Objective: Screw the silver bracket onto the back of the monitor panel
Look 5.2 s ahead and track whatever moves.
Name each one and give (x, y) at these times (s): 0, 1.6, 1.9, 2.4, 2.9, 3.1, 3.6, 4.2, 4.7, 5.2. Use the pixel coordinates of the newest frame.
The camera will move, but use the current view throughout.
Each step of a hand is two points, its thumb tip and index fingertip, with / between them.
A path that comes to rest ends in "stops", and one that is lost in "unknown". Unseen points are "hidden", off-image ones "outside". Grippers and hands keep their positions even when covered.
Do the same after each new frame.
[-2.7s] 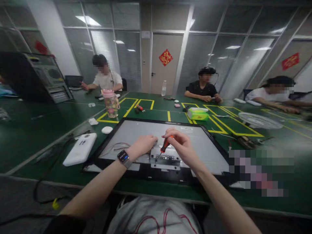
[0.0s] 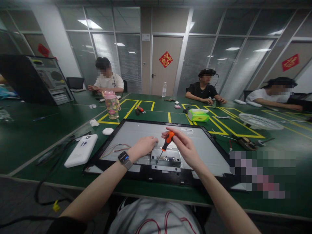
orange and black screwdriver: (166, 144) (168, 147) (188, 147) (182, 148) (182, 149) (181, 150) (181, 147) (182, 147) (182, 144) (182, 147)
right hand: (173, 136)/(166, 129) (175, 142)/(169, 131) (187, 136)/(187, 130) (183, 140)/(184, 134) (182, 140)/(183, 135) (182, 141)/(183, 136) (186, 138)/(180, 133) (186, 136)/(181, 134) (188, 133)/(182, 129) (182, 136)/(180, 134)

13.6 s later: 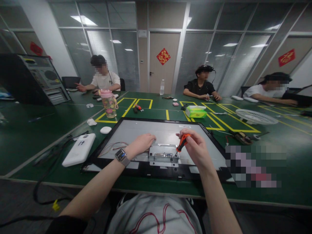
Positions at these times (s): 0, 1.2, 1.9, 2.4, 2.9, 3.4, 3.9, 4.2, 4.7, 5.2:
right hand: (187, 136)/(183, 133) (185, 136)/(182, 133) (185, 135)/(184, 133) (187, 133)/(182, 129) (186, 133)/(182, 127) (187, 133)/(181, 126) (183, 135)/(184, 131) (188, 134)/(182, 129) (187, 132)/(183, 127) (184, 134)/(183, 131)

